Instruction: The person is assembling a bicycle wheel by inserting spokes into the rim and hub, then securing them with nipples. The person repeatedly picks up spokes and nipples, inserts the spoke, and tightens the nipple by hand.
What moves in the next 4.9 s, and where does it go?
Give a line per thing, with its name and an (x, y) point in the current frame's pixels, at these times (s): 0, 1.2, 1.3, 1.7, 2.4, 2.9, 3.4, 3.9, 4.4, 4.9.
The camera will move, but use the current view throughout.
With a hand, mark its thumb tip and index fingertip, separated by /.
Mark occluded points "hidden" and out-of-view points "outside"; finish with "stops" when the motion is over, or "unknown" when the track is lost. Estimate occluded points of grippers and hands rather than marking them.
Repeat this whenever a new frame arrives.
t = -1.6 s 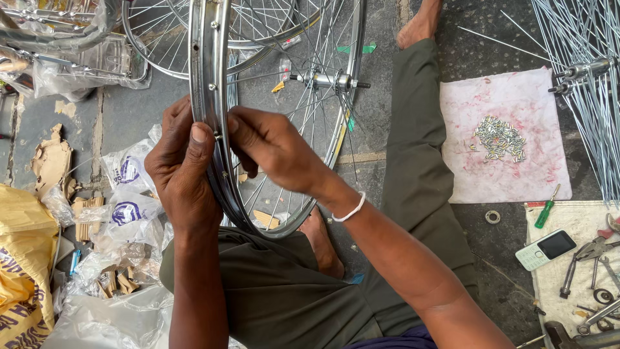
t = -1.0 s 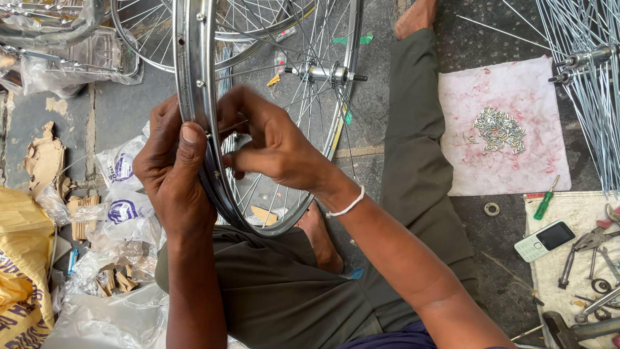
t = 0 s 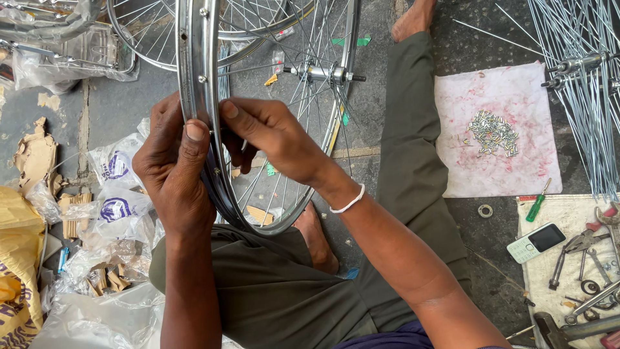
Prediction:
chrome bicycle wheel, partly laced: (271, 87) (281, 63) (262, 75) (229, 110) (231, 66) (229, 85) (230, 97) (230, 99) (231, 101) (225, 104)
small silver spoke nipple: hidden hidden hidden hidden hidden (276, 135) (231, 148) (225, 145) (233, 144) (236, 141)
left hand: (193, 129)/(197, 101) (309, 155)/(284, 114) (291, 138)/(250, 92) (256, 163)/(219, 132) (284, 166)/(272, 135) (296, 159)/(281, 125) (304, 161)/(282, 120) (302, 154)/(280, 126) (302, 152)/(279, 126) (295, 144)/(263, 120)
right hand: (224, 127)/(207, 128) (295, 87)/(303, 56) (318, 99)/(329, 61) (498, 155)/(507, 142) (475, 142)/(486, 139) (293, 134)/(271, 112) (244, 145)/(209, 131) (245, 148)/(208, 141) (252, 144)/(217, 139) (250, 137)/(220, 130)

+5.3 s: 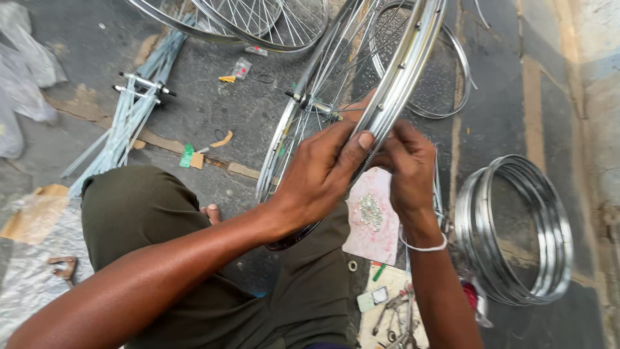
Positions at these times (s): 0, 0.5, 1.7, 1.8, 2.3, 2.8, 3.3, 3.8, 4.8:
chrome bicycle wheel, partly laced: (344, 109) (318, 112) (302, 109) (301, 114) (296, 129) (291, 143) (310, 122) (314, 124) (310, 117)
round metal spoke key: (353, 266) (353, 266) (353, 266) (353, 266) (353, 266) (341, 256) (331, 168) (294, 170) (277, 169)
left hand: (373, 143)/(368, 131) (247, 138)/(239, 137) (213, 135)/(209, 141) (219, 142)/(211, 148) unknown
right hand: (391, 127)/(379, 121) (266, 150)/(256, 141) (275, 144)/(265, 148) (273, 144)/(265, 142) (346, 247)/(349, 243) (329, 257)/(331, 254) (283, 185)/(316, 162) (280, 194)/(281, 153) (261, 185)/(275, 150)

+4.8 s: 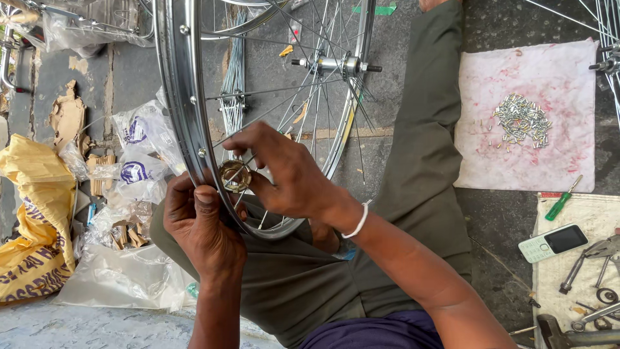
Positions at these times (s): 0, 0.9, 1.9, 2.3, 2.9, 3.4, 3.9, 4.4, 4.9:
chrome bicycle wheel, partly laced: (271, 87) (266, 88) (271, 89) (267, 89) (268, 89) (252, 86) (224, 57) (258, 44) (274, 31)
round metal spoke key: (233, 175) (233, 174) (236, 175) (233, 168) (236, 168) (218, 153) (395, 168) (490, 176) (490, 176)
left hand: (197, 196)/(203, 181) (198, 191)/(203, 176) (203, 187)/(210, 173) (203, 184)/(211, 170) (206, 182)/(215, 168) (190, 157)/(201, 150) (186, 61)/(233, 98) (249, 81)/(185, 10) (252, 96)/(207, 47)
right hand: (246, 188)/(231, 155) (240, 187)/(225, 153) (242, 182)/(233, 145) (239, 182)/(226, 142) (240, 183)/(228, 143) (229, 167)/(226, 138) (501, 143)/(516, 147) (351, 68)/(338, 73) (355, 19)/(361, 32)

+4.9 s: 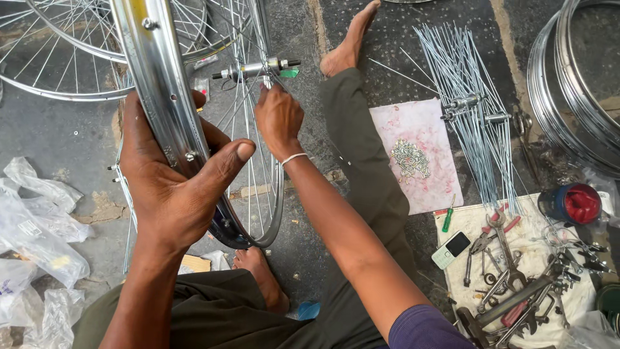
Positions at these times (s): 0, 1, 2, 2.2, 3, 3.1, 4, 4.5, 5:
chrome bicycle wheel, partly laced: (213, 92) (200, 143) (215, 112) (204, 122) (209, 119) (191, 119) (197, 130) (204, 125) (202, 119)
small silver spoke nipple: hidden hidden hidden (208, 149) hidden hidden (174, 152) (149, 154) (131, 158)
left hand: (242, 144)/(187, 99) (239, 175)/(196, 125) (275, 165)/(246, 125) (271, 169)/(239, 121) (243, 124)/(244, 111) (200, 127)/(199, 100) (138, 152)/(149, 111) (122, 157)/(131, 123) (110, 158)/(111, 121)
right hand: (269, 89)/(273, 100) (417, 155)/(424, 149) (278, 125)/(265, 110) (211, 144)/(182, 99) (236, 89)/(231, 71) (241, 104)/(226, 99) (195, 150)/(163, 132) (176, 140)/(146, 145) (157, 155)/(137, 161)

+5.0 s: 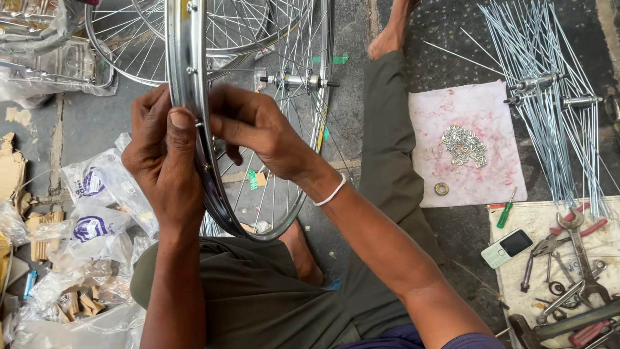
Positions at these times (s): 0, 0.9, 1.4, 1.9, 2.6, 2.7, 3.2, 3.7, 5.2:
chrome bicycle wheel, partly laced: (254, 92) (255, 93) (247, 115) (251, 109) (263, 93) (262, 94) (264, 92) (261, 88) (263, 98)
round metal spoke key: (441, 188) (441, 188) (441, 188) (446, 195) (242, 133) (240, 135) (223, 141) stops
left hand: (181, 117)/(185, 91) (177, 112)/(183, 93) (176, 157)/(179, 154) unknown
right hand: (217, 121)/(204, 127) (206, 122)/(187, 114) (349, 132)/(351, 118) (446, 196)/(449, 190) (232, 152)/(245, 119) (233, 156)/(241, 123) (229, 158)/(222, 136) (220, 160)/(219, 126) (219, 165)/(214, 124)

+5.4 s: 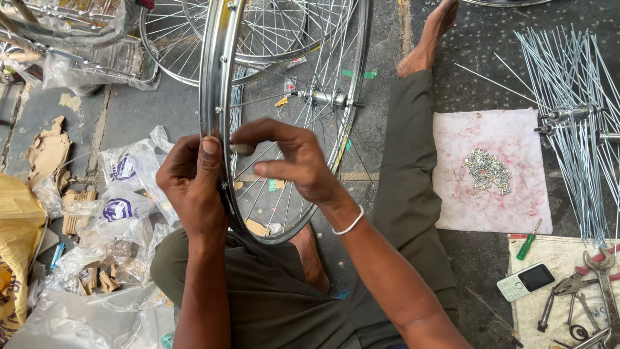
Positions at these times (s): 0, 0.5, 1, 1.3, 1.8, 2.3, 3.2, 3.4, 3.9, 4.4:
chrome bicycle wheel, partly laced: (286, 102) (286, 99) (290, 101) (288, 128) (287, 137) (269, 95) (266, 113) (261, 115) (276, 106) (253, 120)
round metal spoke key: (242, 148) (240, 149) (246, 151) (393, 96) (484, 238) stops
small silver spoke nipple: hidden hidden hidden hidden hidden hidden (268, 135) (253, 143) (234, 145) (219, 146)
left hand: (211, 139)/(221, 141) (211, 140)/(220, 141) (211, 137)/(220, 138) (282, 175)/(249, 144) (325, 172)/(293, 137) (304, 164)/(289, 128) (311, 147)/(303, 94) (313, 145)/(298, 98) (269, 115)/(273, 87) (200, 140)/(211, 112)
right hand: (245, 167)/(235, 130) (245, 162)/(242, 122) (239, 164)/(236, 141) (395, 114)/(402, 112) (483, 193)/(492, 190) (474, 181)/(480, 177) (281, 133)/(258, 107) (262, 138)/(230, 121) (317, 96)/(314, 91) (244, 148)/(226, 116)

